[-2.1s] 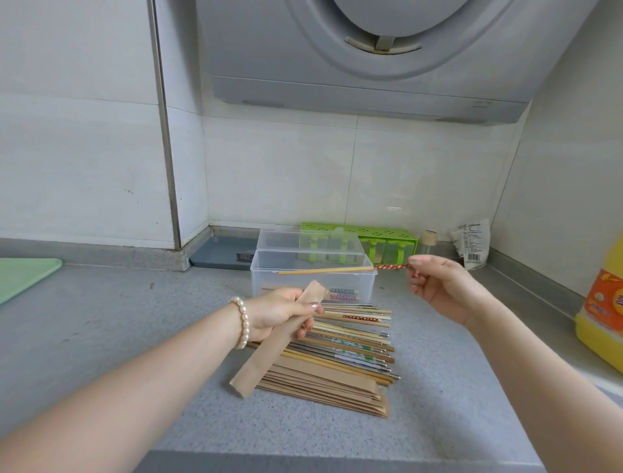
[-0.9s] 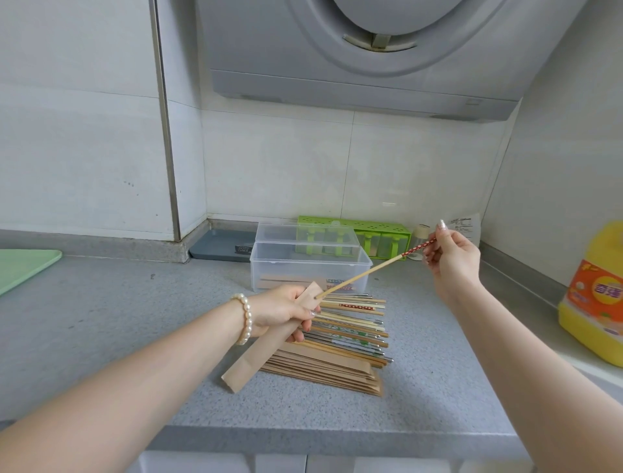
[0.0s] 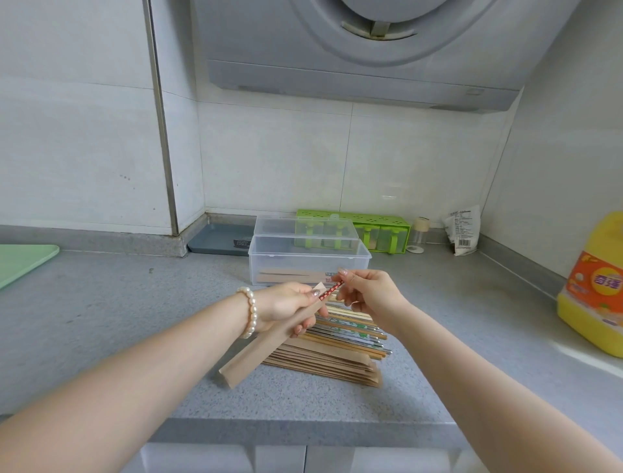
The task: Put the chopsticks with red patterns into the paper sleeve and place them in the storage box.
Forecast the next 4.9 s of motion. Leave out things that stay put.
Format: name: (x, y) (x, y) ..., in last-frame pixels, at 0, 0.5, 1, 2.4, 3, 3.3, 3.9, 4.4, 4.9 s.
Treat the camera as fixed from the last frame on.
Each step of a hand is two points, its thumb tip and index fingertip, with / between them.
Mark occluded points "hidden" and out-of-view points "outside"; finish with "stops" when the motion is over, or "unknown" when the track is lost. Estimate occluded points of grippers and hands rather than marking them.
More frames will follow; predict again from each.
red-patterned chopstick: (290, 322) (285, 307) (281, 300) (272, 312) (284, 315) (285, 316) (293, 305) (337, 211) (309, 249)
red-patterned chopstick: (325, 296) (325, 296) (313, 292) (353, 270) (303, 301) (287, 313) (293, 303) (338, 209) (309, 248)
brown paper sleeve: (272, 337) (262, 329) (261, 314) (247, 322) (261, 327) (263, 330) (269, 318) (324, 211) (301, 250)
left hand: (317, 292)/(324, 314) (305, 293)/(308, 313) (300, 296)/(301, 312) (302, 311)/(304, 307) (318, 310)/(320, 309) (319, 310)/(320, 309) (316, 307)/(319, 304) (282, 218)/(280, 215) (289, 262)/(294, 253)
right hand: (339, 272)/(332, 282) (369, 280)/(370, 281) (351, 297)/(351, 296) (406, 243)/(407, 243) (352, 251)/(341, 263) (328, 261)/(314, 280) (351, 275)/(348, 279) (387, 216)/(389, 217) (336, 235)/(347, 248)

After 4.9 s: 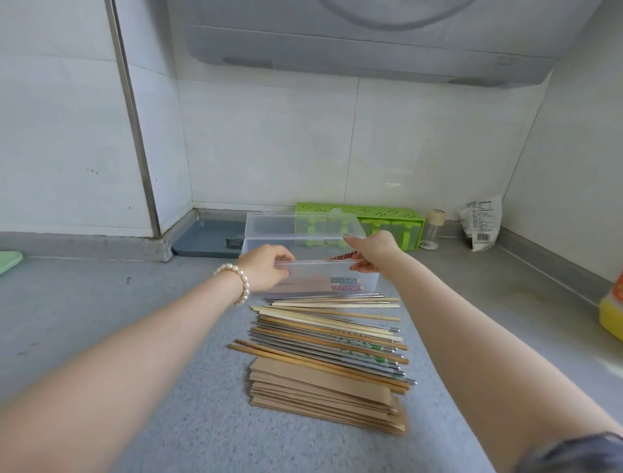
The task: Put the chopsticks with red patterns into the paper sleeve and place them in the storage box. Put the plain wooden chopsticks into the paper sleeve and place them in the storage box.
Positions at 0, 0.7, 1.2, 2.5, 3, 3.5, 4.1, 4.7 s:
red-patterned chopstick: (313, 262) (315, 297) stops
red-patterned chopstick: (313, 260) (315, 295) stops
brown paper sleeve: (304, 263) (304, 303) stops
plain wooden chopstick: hidden hidden hidden (340, 325) (340, 325) (340, 325) (327, 307) (377, 298)
left hand: (289, 270)/(294, 258) (290, 280)/(297, 258) (291, 279)/(303, 261) (328, 368)/(327, 364) (336, 349)/(335, 317) (340, 362)/(336, 361) (367, 394)/(363, 373) (369, 398)/(365, 381)
right hand: (343, 237)/(356, 250) (375, 317)/(375, 317) (372, 324)/(373, 322) (377, 315)/(380, 318) (380, 315)/(382, 317) (380, 322)/(380, 320) (395, 292)/(395, 296) (445, 282)/(439, 284)

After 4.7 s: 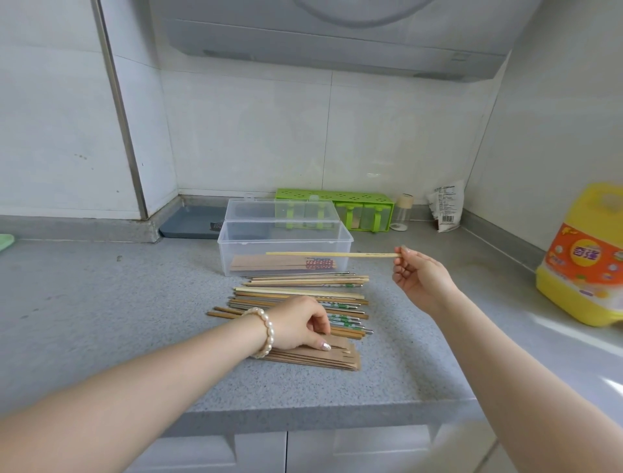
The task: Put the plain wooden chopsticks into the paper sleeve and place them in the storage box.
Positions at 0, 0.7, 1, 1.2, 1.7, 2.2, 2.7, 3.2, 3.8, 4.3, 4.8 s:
plain wooden chopstick: (333, 255) (337, 256) (338, 256) (339, 257) (341, 255) (340, 252) (362, 245) (354, 246) (339, 265) (364, 294) (344, 287)
brown paper sleeve: (294, 340) (294, 340) (292, 337) (290, 333) (285, 325) (278, 310) (261, 294) (254, 299) (229, 305) (239, 309) (246, 311)
left hand: (332, 343)/(330, 331) (333, 336)/(328, 329) (330, 330)/(330, 329) (327, 317)/(324, 325) (329, 313)/(325, 318) (322, 313)/(321, 302) (299, 259)/(294, 261) (296, 274)/(300, 276) (284, 264)/(279, 285) (300, 274)/(289, 289) (296, 310)/(307, 274)
right hand: (400, 249)/(394, 250) (404, 254)/(397, 254) (406, 255)/(399, 255) (407, 256)/(400, 256) (408, 255)/(401, 255) (408, 253)/(402, 254) (428, 247)/(421, 252) (425, 243)/(418, 248) (406, 247)/(397, 250) (311, 288)/(320, 293) (300, 283)/(308, 286)

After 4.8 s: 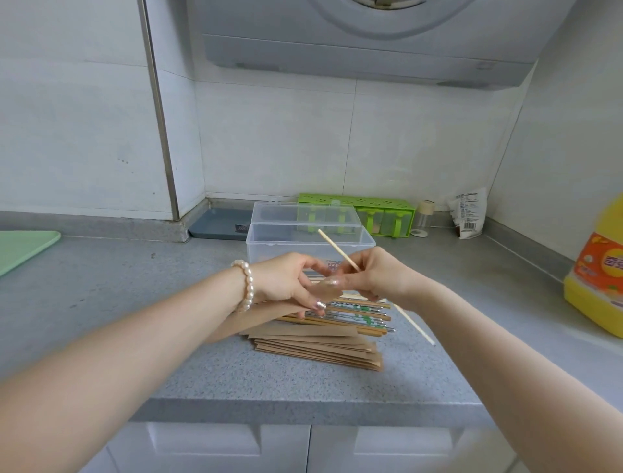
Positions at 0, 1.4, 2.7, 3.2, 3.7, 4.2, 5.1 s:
plain wooden chopstick: (376, 286) (384, 282) (413, 271) (410, 267) (395, 274) (371, 256) (300, 285)
brown paper sleeve: (273, 309) (290, 283) (275, 274) (281, 279) (283, 301) (272, 290) (266, 294)
left hand: (324, 308)/(334, 275) (343, 295)/(347, 268) (322, 276)/(324, 257) (332, 286)/(332, 265) (319, 291)/(320, 278) (311, 276)/(307, 264) (307, 282)/(303, 272)
right hand: (328, 283)/(335, 286) (344, 279)/(356, 282) (362, 261)/(382, 271) (347, 270)/(364, 273) (339, 284)/(353, 281) (426, 217)/(415, 236) (371, 238)/(363, 244)

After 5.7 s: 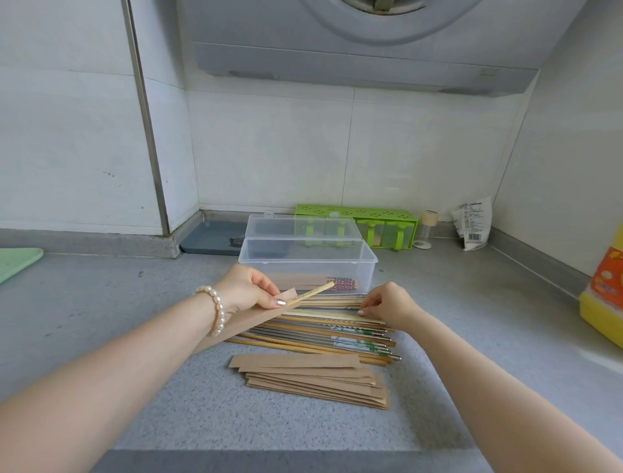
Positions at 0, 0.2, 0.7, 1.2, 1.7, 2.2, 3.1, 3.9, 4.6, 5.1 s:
plain wooden chopstick: (274, 308) (275, 309) (279, 316) (289, 319) (286, 318) (293, 313) (285, 325) (337, 230) (310, 278) (310, 278)
plain wooden chopstick: (316, 311) (316, 311) (318, 307) (362, 235) (367, 270) (338, 289) (287, 321) (339, 226) (310, 276) (310, 276)
brown paper sleeve: (244, 321) (245, 321) (248, 325) (251, 334) (245, 335) (251, 338) (259, 341) (310, 227) (296, 276) (296, 276)
left hand: (282, 305)/(280, 297) (281, 308)/(279, 299) (284, 314)/(282, 304) (293, 326)/(298, 308) (289, 323)/(299, 304) (301, 324)/(307, 305) (304, 322)/(311, 305) (269, 207)/(268, 202) (291, 266)/(291, 245) (315, 303)/(313, 300)
right hand: (359, 310)/(361, 310) (358, 313)/(361, 312) (366, 306)/(366, 306) (432, 224)/(427, 230) (434, 218)/(423, 234) (399, 243)/(393, 257) (334, 278)/(328, 293) (399, 230)/(401, 231) (362, 245)/(367, 257) (352, 340)/(354, 338)

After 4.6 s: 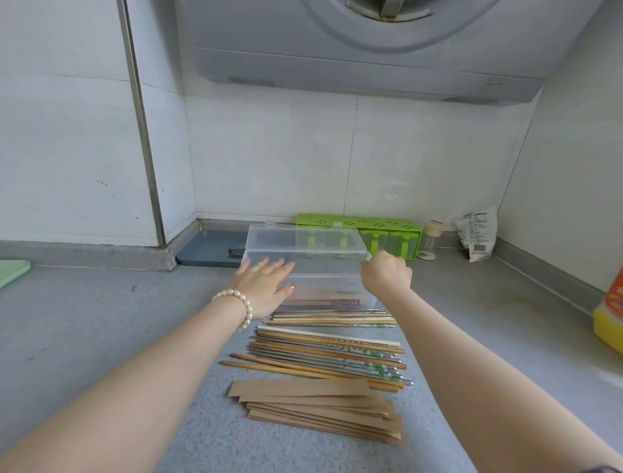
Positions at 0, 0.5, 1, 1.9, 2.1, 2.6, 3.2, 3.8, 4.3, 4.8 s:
brown paper sleeve: (300, 388) (300, 388) (302, 392) (306, 338) (301, 340) (259, 351) (259, 356) (255, 356) (250, 358) (251, 360)
plain wooden chopstick: hidden hidden hidden hidden hidden (344, 325) (344, 325) (344, 325) (340, 323) (344, 311)
left hand: (294, 282)/(293, 259) (321, 324)/(319, 320) (337, 390)/(332, 369) (351, 340)/(347, 314) (351, 327)/(337, 325) (314, 321)/(304, 343) (311, 333)/(304, 343) (305, 330)/(301, 341) stops
right hand: (368, 259)/(373, 272) (361, 365)/(363, 362) (350, 380)/(344, 369) (353, 320)/(360, 326) (348, 320)/(352, 322) (393, 322)/(390, 322) (376, 323)/(376, 322) (385, 325)/(383, 324) (381, 320)/(382, 321) (397, 302)/(396, 315)

